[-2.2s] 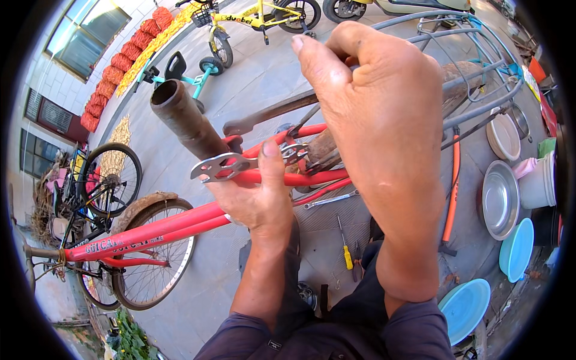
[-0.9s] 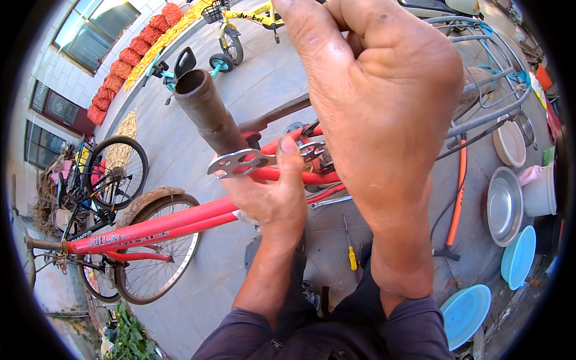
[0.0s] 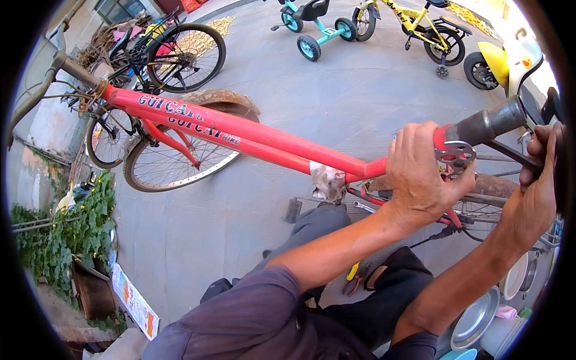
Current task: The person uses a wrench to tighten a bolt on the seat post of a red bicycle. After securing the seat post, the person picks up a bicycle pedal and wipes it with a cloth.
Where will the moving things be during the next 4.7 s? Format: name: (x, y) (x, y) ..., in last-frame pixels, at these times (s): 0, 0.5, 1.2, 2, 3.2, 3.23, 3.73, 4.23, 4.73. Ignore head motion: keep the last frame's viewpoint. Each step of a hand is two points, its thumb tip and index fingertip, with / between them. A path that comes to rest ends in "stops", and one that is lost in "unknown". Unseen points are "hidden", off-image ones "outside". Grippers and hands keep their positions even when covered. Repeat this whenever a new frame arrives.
rusty open-end wrench: (515, 156) (511, 145) (511, 153) (498, 145) (511, 159) stops
flat silver multi-hole spanner: (457, 154) (448, 155) (423, 150) stops
left hand: (461, 159)/(438, 122) (455, 158)/(432, 124) (448, 156)/(421, 122) (440, 145)/(411, 120) (446, 145)/(413, 123) stops

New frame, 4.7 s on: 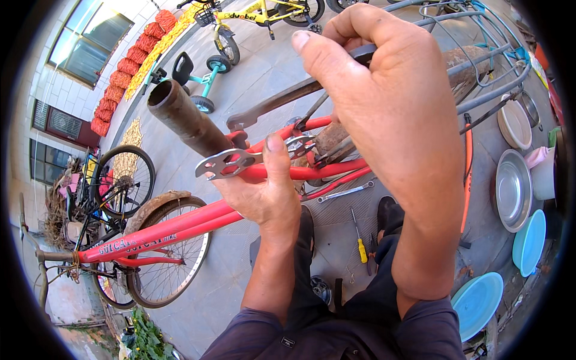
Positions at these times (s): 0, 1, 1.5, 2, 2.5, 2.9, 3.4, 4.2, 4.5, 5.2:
rusty open-end wrench: (297, 91) (266, 100) (251, 105) (245, 82) (272, 48) (204, 66) (217, 51) (323, 65) (321, 79) (318, 88)
flat silver multi-hole spanner: (251, 158) (250, 159) (253, 157) (275, 150) (288, 143) (290, 143) (286, 145) (288, 145) (287, 147) (277, 151)
left hand: (268, 134)/(236, 142) (275, 134)/(229, 137) (277, 138)/(234, 139) (302, 134)/(245, 135) (309, 129)/(248, 132) (306, 131)/(251, 134) (308, 133)/(251, 133) (308, 132)/(247, 133) (305, 134)/(249, 134) (304, 135)/(256, 135)
right hand: (298, 38)/(305, 40) (257, 30)/(264, 36) (257, 21)/(260, 30) outside/(245, 10) outside/(269, 10) (167, 11)/(193, 32) (182, 11)/(206, 24) outside/(347, 5) outside/(359, 9) (330, 36)/(353, 51)

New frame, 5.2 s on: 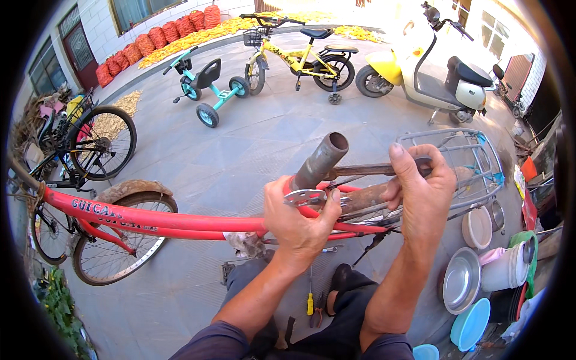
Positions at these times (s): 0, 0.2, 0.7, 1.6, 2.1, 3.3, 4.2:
rusty open-end wrench: (373, 169) (375, 171) (383, 164) (367, 165) (356, 160) (353, 174) (367, 173)
flat silver multi-hole spanner: (311, 196) (312, 196) (302, 196) (294, 195) (295, 196) (310, 191) (321, 191)
left hand: (335, 193)/(300, 178) (330, 192)/(295, 175) (327, 191)/(288, 175) (316, 186)/(282, 173) (318, 186)/(281, 171) (332, 190)/(290, 172) (335, 189)/(298, 172)
right hand: (398, 144)/(402, 157) (398, 147)/(399, 164) (412, 143)/(408, 154) (387, 147)/(386, 153) (379, 143)/(385, 145) (371, 173)/(380, 172) (393, 155)/(407, 146)

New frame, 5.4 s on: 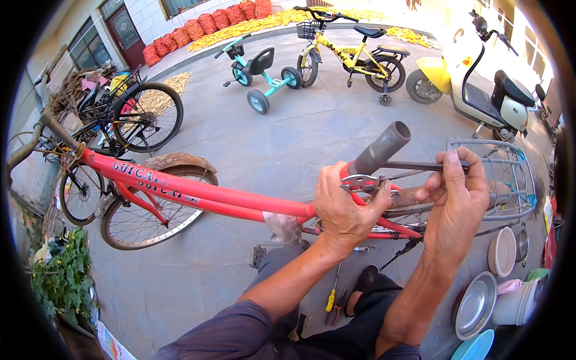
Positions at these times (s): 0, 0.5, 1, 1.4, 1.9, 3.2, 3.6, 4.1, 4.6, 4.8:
rusty open-end wrench: (416, 166) (416, 158) (416, 157) (440, 146) (427, 157) (416, 161) (409, 160) (416, 160) (416, 156) (414, 154)
flat silver multi-hole spanner: (365, 183) (363, 182) (364, 183) (356, 185) (345, 182) (346, 183) stops
left hand: (383, 184)/(350, 162) (382, 184)/(349, 162) (379, 183)/(349, 162) (379, 185)/(344, 161) (368, 179)/(334, 158) (369, 178)/(336, 161) (369, 179)/(338, 167) stops
right hand: (455, 151)/(451, 149) (452, 136)/(448, 136) (451, 133)/(447, 136) (474, 134)/(470, 136) (466, 139)/(457, 139) (441, 148)/(437, 152) (433, 147)/(430, 153) (457, 151)/(443, 141) (453, 143)/(440, 139) (449, 139)/(439, 138)

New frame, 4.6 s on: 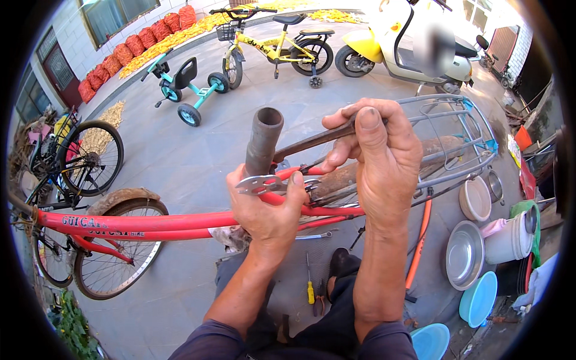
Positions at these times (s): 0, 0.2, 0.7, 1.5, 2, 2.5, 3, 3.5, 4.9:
rusty open-end wrench: (321, 138) (318, 137) (308, 132) (301, 141) (317, 131) (318, 137) (331, 136) (329, 139) (332, 145)
flat silver multi-hole spanner: (273, 184) (271, 184) (276, 185) (243, 182) (235, 178) (239, 180) (243, 181) (245, 183) (266, 185)
left hand: (296, 175)/(255, 163) (295, 175)/(254, 163) (299, 176)/(256, 164) (275, 174)/(246, 167) (267, 166)/(238, 163) (265, 165)/(241, 166) (267, 167)/(239, 161) (271, 168)/(242, 163) (289, 176)/(250, 163)
right hand: (365, 110)/(351, 110) (357, 107)/(347, 109) (335, 93)/(331, 93) (315, 93)/(322, 100) (342, 90)/(342, 102) (357, 106)/(338, 115) (376, 112)/(356, 120) (373, 117)/(353, 123) (392, 117)/(369, 125)

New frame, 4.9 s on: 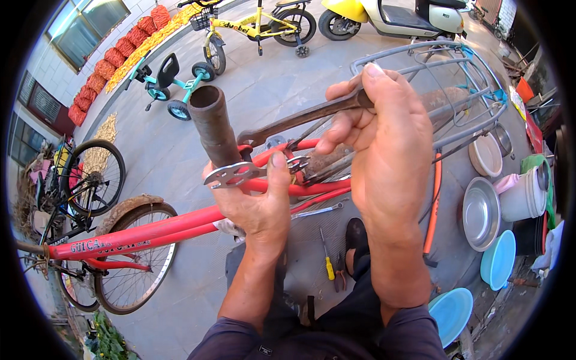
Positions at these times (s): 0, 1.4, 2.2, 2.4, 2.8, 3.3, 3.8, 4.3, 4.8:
rusty open-end wrench: (311, 114) (244, 89) (281, 98) (275, 87) (209, 87) (271, 93) (318, 67) (313, 97) (309, 105)
flat silver multi-hole spanner: (253, 171) (200, 171) (213, 172) (213, 172) (201, 177) (234, 172) (251, 170) stops
left hand: (276, 157)/(231, 150) (260, 158)/(225, 155) (258, 158)/(221, 155) (264, 159)/(224, 156) (276, 152)/(234, 145) (279, 155)/(231, 146) (274, 152)/(232, 146) (267, 150)/(227, 149) (268, 150)/(228, 149)
right hand: (379, 68)/(352, 83) (256, 109)/(278, 85) (243, 100)/(280, 95) (238, 88)/(276, 86) (197, 101)/(238, 86) (224, 75)/(269, 63) (358, 63)/(367, 67) (365, 44)/(356, 51) (367, 46)/(343, 55)

